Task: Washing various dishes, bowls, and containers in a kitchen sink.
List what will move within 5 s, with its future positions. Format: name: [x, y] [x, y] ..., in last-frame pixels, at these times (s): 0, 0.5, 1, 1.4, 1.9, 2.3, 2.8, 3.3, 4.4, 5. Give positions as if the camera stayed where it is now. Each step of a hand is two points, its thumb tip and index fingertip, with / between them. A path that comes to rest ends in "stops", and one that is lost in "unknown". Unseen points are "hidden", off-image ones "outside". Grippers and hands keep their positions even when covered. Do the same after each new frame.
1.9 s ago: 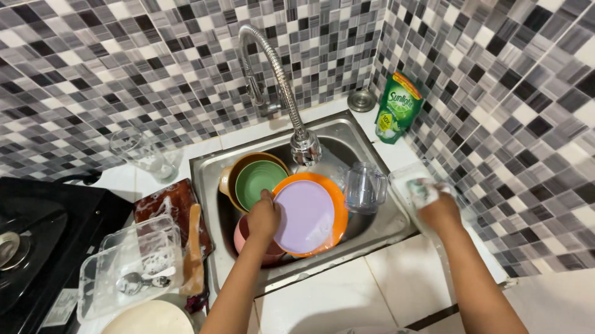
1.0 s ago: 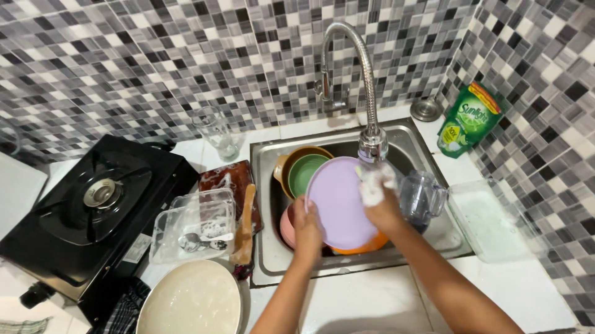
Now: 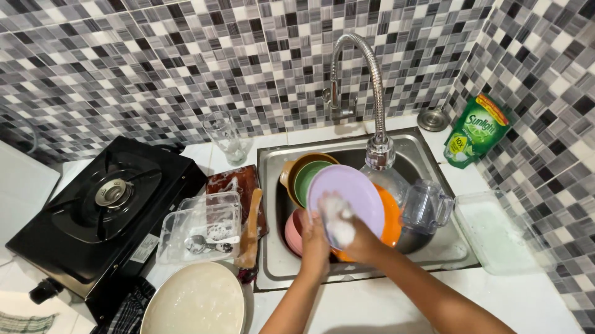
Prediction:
lilac plastic plate: [346, 206] [356, 217] [339, 210] [370, 223] [339, 213] [362, 221] [341, 208] [347, 213] [359, 217] [361, 224]
soapy sponge: [335, 212] [357, 187] [367, 205] [348, 190] [364, 212] [362, 175] [329, 238] [374, 233] [348, 215] [353, 204]
left hand: [315, 212]/[322, 199] [323, 217]/[328, 207] [304, 217]/[308, 209] [336, 219]/[331, 205] [304, 217]/[309, 206] [339, 226]/[337, 211] [301, 210]/[308, 204] [322, 205]/[314, 184] [347, 232]/[345, 204] [350, 235]/[353, 213]
right hand: [334, 223]/[328, 198] [346, 204]/[346, 171] [350, 223]/[347, 190] [339, 201]/[344, 169] [353, 230]/[336, 203] [352, 184]/[353, 157] [325, 258]/[315, 224] [358, 239]/[357, 232] [342, 234]/[332, 205] [350, 207]/[342, 192]

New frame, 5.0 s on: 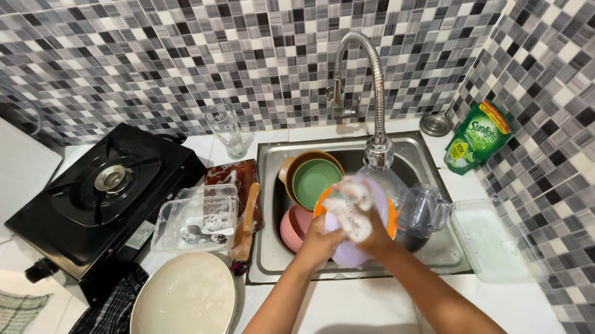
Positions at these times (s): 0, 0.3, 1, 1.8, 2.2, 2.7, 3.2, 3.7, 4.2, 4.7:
lilac plastic plate: [357, 222] [346, 218] [323, 197] [345, 222] [341, 223] [347, 218] [341, 225] [343, 207] [334, 207] [341, 212]
soapy sponge: [350, 201] [377, 189] [361, 199] [381, 190] [362, 195] [384, 188] [349, 196] [363, 193] [380, 189] [384, 205]
left hand: [345, 232]/[350, 210] [338, 224]/[341, 205] [306, 210]/[300, 189] [335, 233]/[335, 216] [345, 223]/[345, 202] [339, 229]/[339, 213] [344, 227]/[344, 203] [332, 221]/[328, 193] [315, 227]/[310, 193] [312, 211]/[308, 191]
right hand: [346, 204]/[339, 189] [369, 196]/[372, 180] [353, 202]/[346, 188] [371, 181]/[367, 181] [362, 194]/[358, 184] [370, 183]/[366, 178] [338, 210]/[333, 186] [352, 204]/[355, 177] [373, 187]/[368, 186] [373, 199]/[374, 196]

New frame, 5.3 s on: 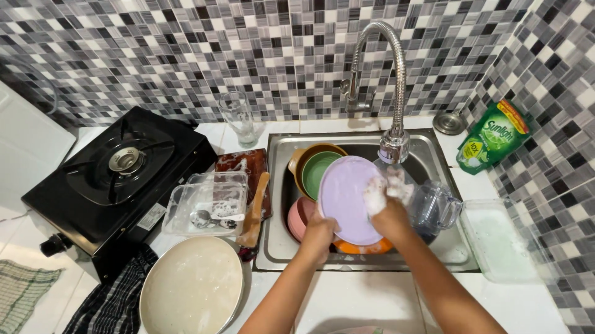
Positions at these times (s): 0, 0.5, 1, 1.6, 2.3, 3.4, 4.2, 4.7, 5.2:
lilac plastic plate: [352, 200] [349, 201] [359, 214] [337, 204] [335, 200] [337, 203] [286, 216] [194, 287] [211, 273]
soapy sponge: [384, 191] [339, 218] [383, 181] [358, 216] [373, 200] [375, 190] [334, 215] [339, 223] [353, 216]
left hand: [336, 227]/[335, 199] [322, 220]/[320, 190] [335, 232]/[339, 204] [307, 221]/[308, 193] [305, 218]/[303, 189] [307, 225]/[307, 197] [234, 242]/[231, 222] [134, 327]/[122, 308] [163, 293]/[143, 284]
right hand: [376, 212]/[375, 197] [358, 209]/[354, 197] [365, 200]/[369, 173] [348, 225]/[339, 209] [365, 223]/[368, 202] [357, 195]/[364, 183] [321, 225]/[320, 213] [340, 211]/[331, 211] [344, 218]/[340, 209]

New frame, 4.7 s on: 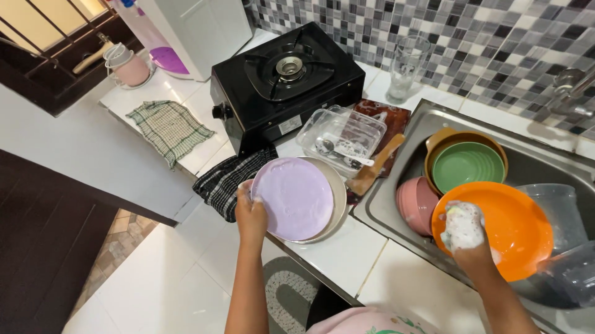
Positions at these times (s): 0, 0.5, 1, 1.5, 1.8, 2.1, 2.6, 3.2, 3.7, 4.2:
lilac plastic plate: [292, 199] [311, 196] [306, 193] stops
orange plastic plate: [494, 230] [494, 230] [506, 229] [512, 236] [522, 245] [528, 247] [552, 247] [562, 214] [511, 214] [507, 206]
soapy sponge: [461, 224] [492, 225] [588, 259] outside outside outside outside outside [467, 193] [514, 216]
left hand: [257, 200]/[254, 181] [288, 188]/[278, 172] [451, 209]/[456, 194] [468, 206]/[465, 194] [492, 222]/[493, 209] [498, 230]/[500, 221] [505, 238]/[511, 216] [493, 210]/[511, 187] [443, 208]/[448, 194] [443, 200]/[444, 184]
right hand: [471, 213]/[458, 206] [479, 222]/[480, 211] [567, 247]/[564, 248] outside outside outside outside outside [450, 203]/[461, 176] [489, 222]/[509, 194]

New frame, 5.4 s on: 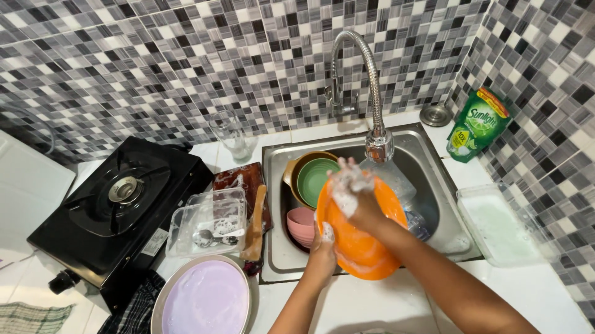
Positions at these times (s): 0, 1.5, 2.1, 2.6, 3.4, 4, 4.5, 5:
orange plastic plate: [363, 225] [366, 213] [351, 197] [357, 212] [355, 207] [331, 210] [326, 203] [311, 205]
soapy sponge: [350, 186] [342, 194] [360, 231] [395, 224] [396, 184] [357, 178] [320, 233] [363, 197]
left hand: [329, 220]/[328, 195] [329, 211]/[329, 188] [312, 200]/[320, 199] [343, 203]/[325, 190] [328, 217]/[332, 223] [310, 221]/[321, 217] [282, 209]/[299, 200] [264, 209]/[279, 196]
right hand: [336, 194]/[328, 174] [338, 204]/[340, 177] [358, 245]/[347, 228] [376, 228]/[384, 221] [390, 187]/[386, 170] [350, 187]/[347, 162] [314, 243]/[301, 230] [366, 202]/[362, 178]

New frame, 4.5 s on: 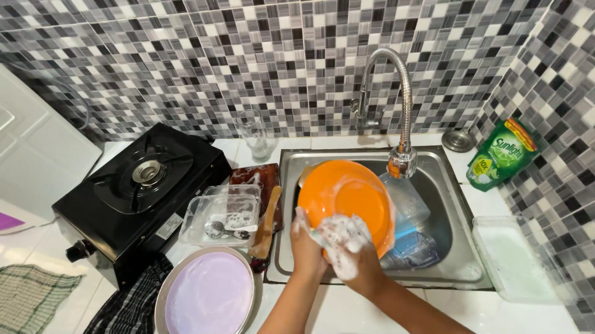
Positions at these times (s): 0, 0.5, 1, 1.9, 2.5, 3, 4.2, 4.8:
orange plastic plate: [346, 209] [331, 209] [344, 218] [353, 225] [348, 224] [333, 203] [340, 220] [345, 225]
soapy sponge: [337, 237] [382, 208] [343, 229] [370, 193] [358, 186] [348, 234] [390, 193] [376, 190]
left hand: [302, 208]/[319, 202] [285, 206]/[300, 196] [310, 214]/[323, 210] [327, 217]/[342, 225] [334, 216]/[343, 220] [292, 204]/[306, 194] [306, 219]/[315, 224] [325, 224]/[332, 231]
right hand: [330, 245]/[320, 231] [385, 213]/[384, 189] [345, 235]/[329, 224] [360, 200]/[352, 181] [354, 186]/[342, 170] [340, 242]/[330, 232] [384, 185]/[379, 192] [364, 190]/[361, 171]

